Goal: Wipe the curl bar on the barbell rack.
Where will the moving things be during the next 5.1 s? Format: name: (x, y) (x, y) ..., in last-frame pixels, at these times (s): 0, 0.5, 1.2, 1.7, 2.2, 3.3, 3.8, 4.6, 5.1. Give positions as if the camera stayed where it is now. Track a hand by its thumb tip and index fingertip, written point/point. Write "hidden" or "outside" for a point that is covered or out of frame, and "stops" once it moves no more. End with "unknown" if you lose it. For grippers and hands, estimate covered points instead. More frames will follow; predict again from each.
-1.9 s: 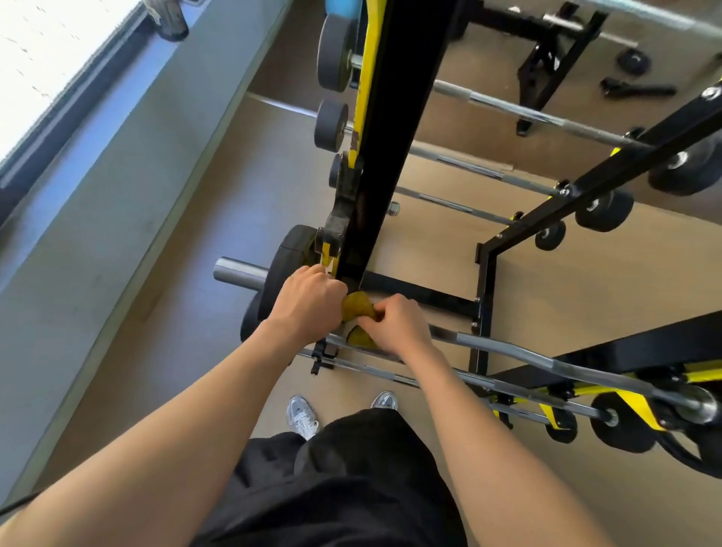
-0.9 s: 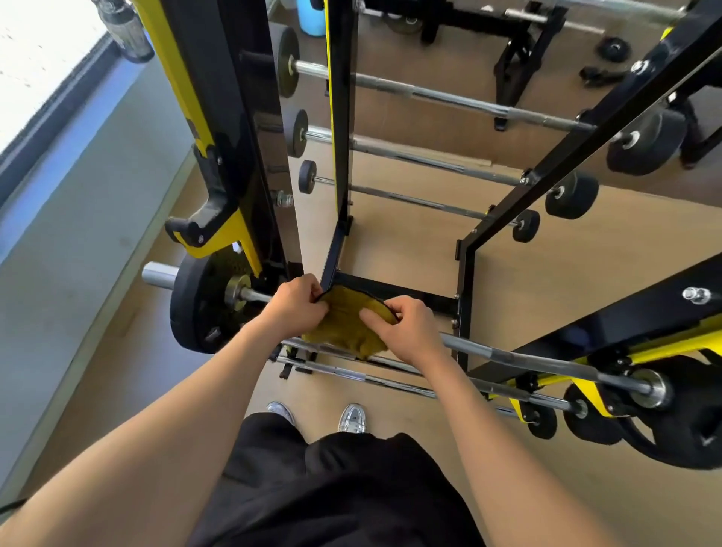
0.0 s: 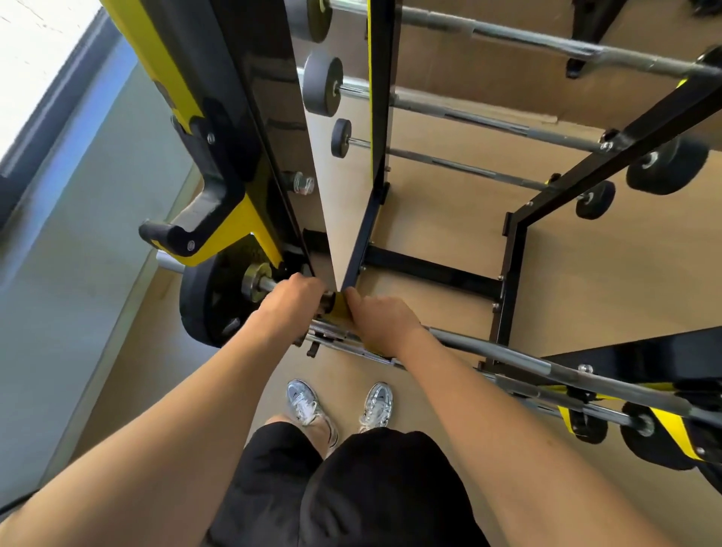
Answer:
yellow cleaning cloth: (341, 311) (364, 330) (396, 335) (392, 353) (365, 315) (406, 324) (413, 328) (419, 337) (454, 338)
left hand: (307, 312)/(317, 296) (308, 315)/(318, 302) (354, 317)/(373, 308) (352, 318)/(353, 302) (344, 323)/(348, 299) (341, 322)/(346, 304) (343, 321)/(347, 302) stops
right hand: (355, 313)/(351, 295) (376, 327)/(378, 316) (412, 346)/(414, 324) (380, 322)/(392, 321) (357, 346)/(366, 294) (407, 334)/(400, 316) (406, 336)/(404, 326) (414, 348)/(411, 346) (448, 311)/(449, 324)

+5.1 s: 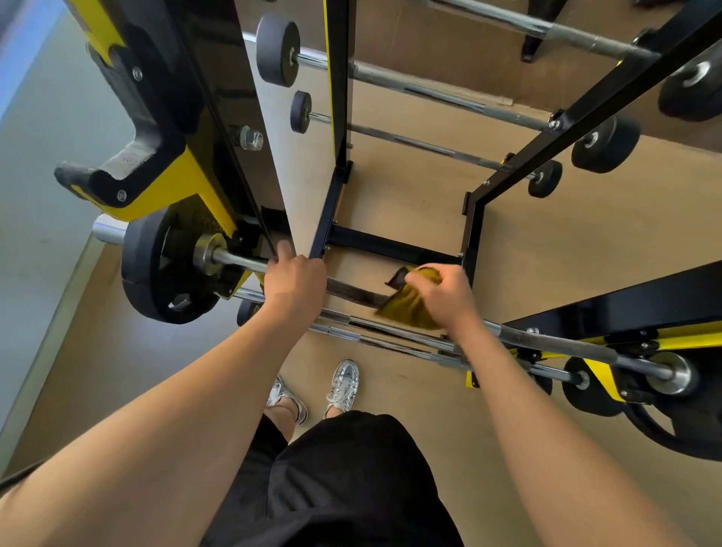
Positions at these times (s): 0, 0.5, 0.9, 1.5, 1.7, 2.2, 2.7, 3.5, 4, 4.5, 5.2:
yellow cleaning cloth: (412, 302) (367, 292) (382, 313) (400, 304) (341, 294) (397, 308) (382, 292) (460, 323) (558, 361) (570, 356) (583, 386)
left hand: (307, 292)/(307, 274) (311, 293)/(309, 273) (311, 294)/(309, 277) (307, 293)/(307, 274) (305, 294)/(307, 275) (306, 291)/(308, 274) (301, 291)/(306, 273) (471, 298)/(463, 305) (564, 331)/(548, 335) (564, 341)/(554, 323) (558, 383)/(531, 375)
right hand: (406, 276)/(407, 289) (368, 288)/(375, 290) (382, 306)/(379, 302) (412, 278)/(417, 304) (346, 274)/(347, 276) (412, 277)/(417, 309) (379, 284)/(383, 293) (462, 306)/(467, 278) (568, 338)/(553, 328) (609, 332)/(594, 331) (579, 347)/(578, 332)

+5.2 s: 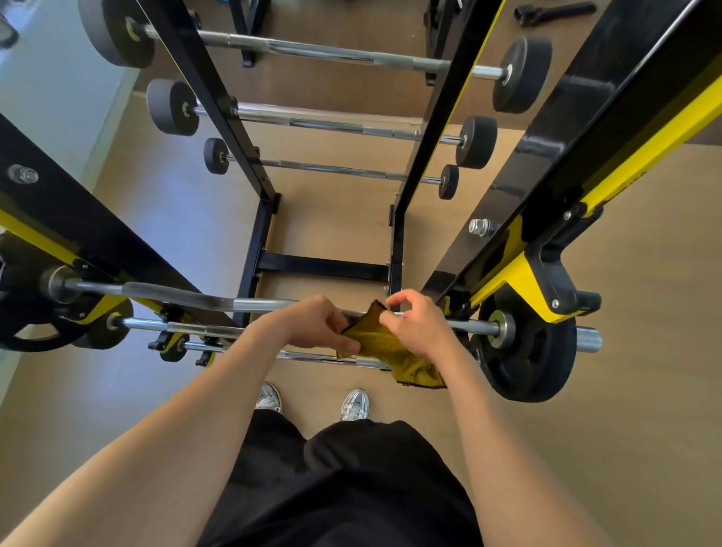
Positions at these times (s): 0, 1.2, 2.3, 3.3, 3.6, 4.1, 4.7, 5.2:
yellow cleaning cloth: (389, 347) (362, 321) (372, 318) (417, 317) (388, 325) (376, 331) (350, 335) (329, 335)
left hand: (360, 347)/(347, 345) (304, 319)/(312, 302) (299, 320)/(308, 307) (297, 322)/(306, 306) (297, 324)/(303, 302) (300, 329)/(303, 303) (301, 333)/(305, 302) (306, 317)/(316, 307)
right hand: (379, 312)/(387, 301) (349, 326)/(350, 314) (383, 304)/(393, 315) (409, 335)/(410, 307) (395, 333)/(382, 303) (412, 329)/(401, 327) (379, 330)/(373, 326) (345, 338)/(332, 330)

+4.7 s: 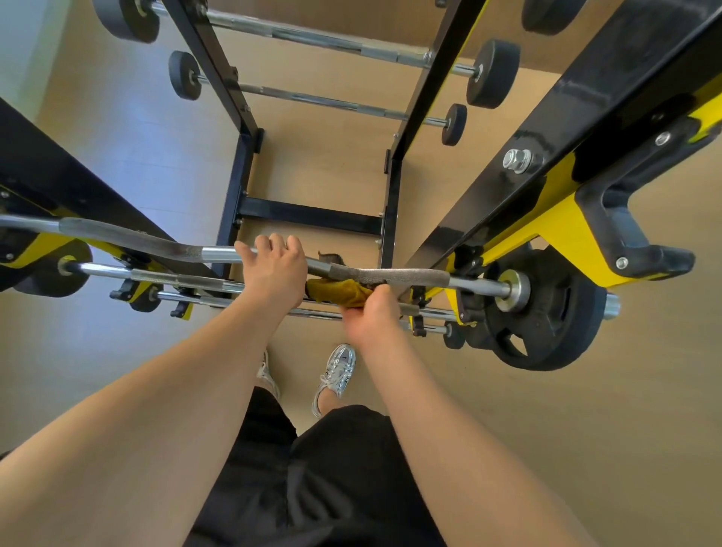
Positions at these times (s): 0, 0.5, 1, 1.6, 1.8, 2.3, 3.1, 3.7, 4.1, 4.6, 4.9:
yellow cleaning cloth: (341, 291) (317, 290) (243, 356) (208, 367) (208, 359) (230, 282) (286, 304) (304, 289) (245, 305) (231, 301) (215, 298)
left hand: (285, 287)/(289, 251) (290, 268)/(302, 257) (235, 357)/(239, 334) (206, 358)/(196, 355) (210, 365)/(199, 357) (206, 272)/(205, 265) (205, 270)/(207, 284) (204, 275)/(206, 288) (201, 281)/(209, 289) (200, 279)/(209, 287) (173, 293)/(181, 285)
right hand: (374, 286)/(368, 282) (335, 294)/(321, 285) (263, 332)/(255, 324) (208, 380)/(223, 375) (221, 351)/(232, 349) (253, 279)/(259, 275) (286, 291)/(299, 296) (309, 297)/(313, 285) (233, 295)/(249, 283) (225, 287)/(242, 287) (198, 282)/(217, 279)

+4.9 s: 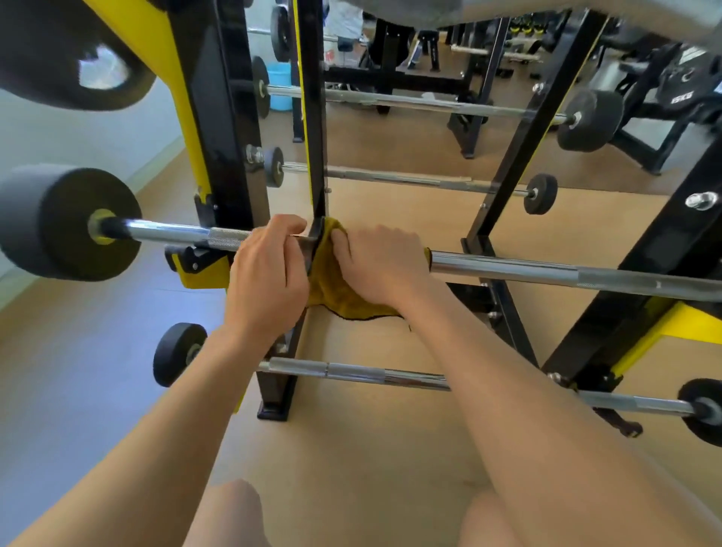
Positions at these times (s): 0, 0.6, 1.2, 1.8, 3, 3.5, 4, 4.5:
yellow cleaning cloth: (344, 280) (255, 279) (124, 232) (114, 219) (410, 263) (582, 281) outside (697, 310)
left hand: (290, 236)/(302, 230) (143, 264)/(47, 206) (53, 259)/(8, 197) (56, 278)/(16, 209) (405, 193)/(411, 229) (548, 258)/(552, 261) (662, 302)/(664, 281) (651, 295)/(643, 280)
right hand: (332, 226)/(348, 250) (217, 193)/(243, 227) (148, 235)/(143, 209) (132, 235)/(118, 213) (420, 249)/(426, 247) (619, 261)/(636, 259) outside outside

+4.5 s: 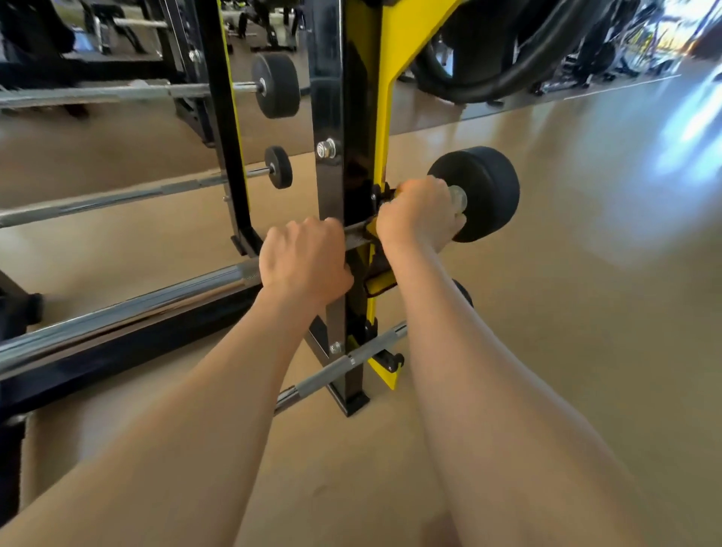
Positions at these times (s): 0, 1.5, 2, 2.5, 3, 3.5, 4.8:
yellow cleaning cloth: (381, 248) (418, 226) (356, 223) (304, 271) (263, 287) (254, 276) (335, 256)
left hand: (339, 254)/(328, 241) (340, 271)/(339, 227) (238, 286)/(228, 274) (237, 302)/(232, 272) (216, 293)/(212, 281) (209, 291)/(204, 288) (240, 283)/(212, 280)
right hand: (397, 193)/(413, 191) (448, 206)/(429, 195) (323, 247)/(338, 216) (307, 234)/(304, 214) (281, 245)/(274, 226) (268, 244)/(260, 231) (348, 228)/(347, 214)

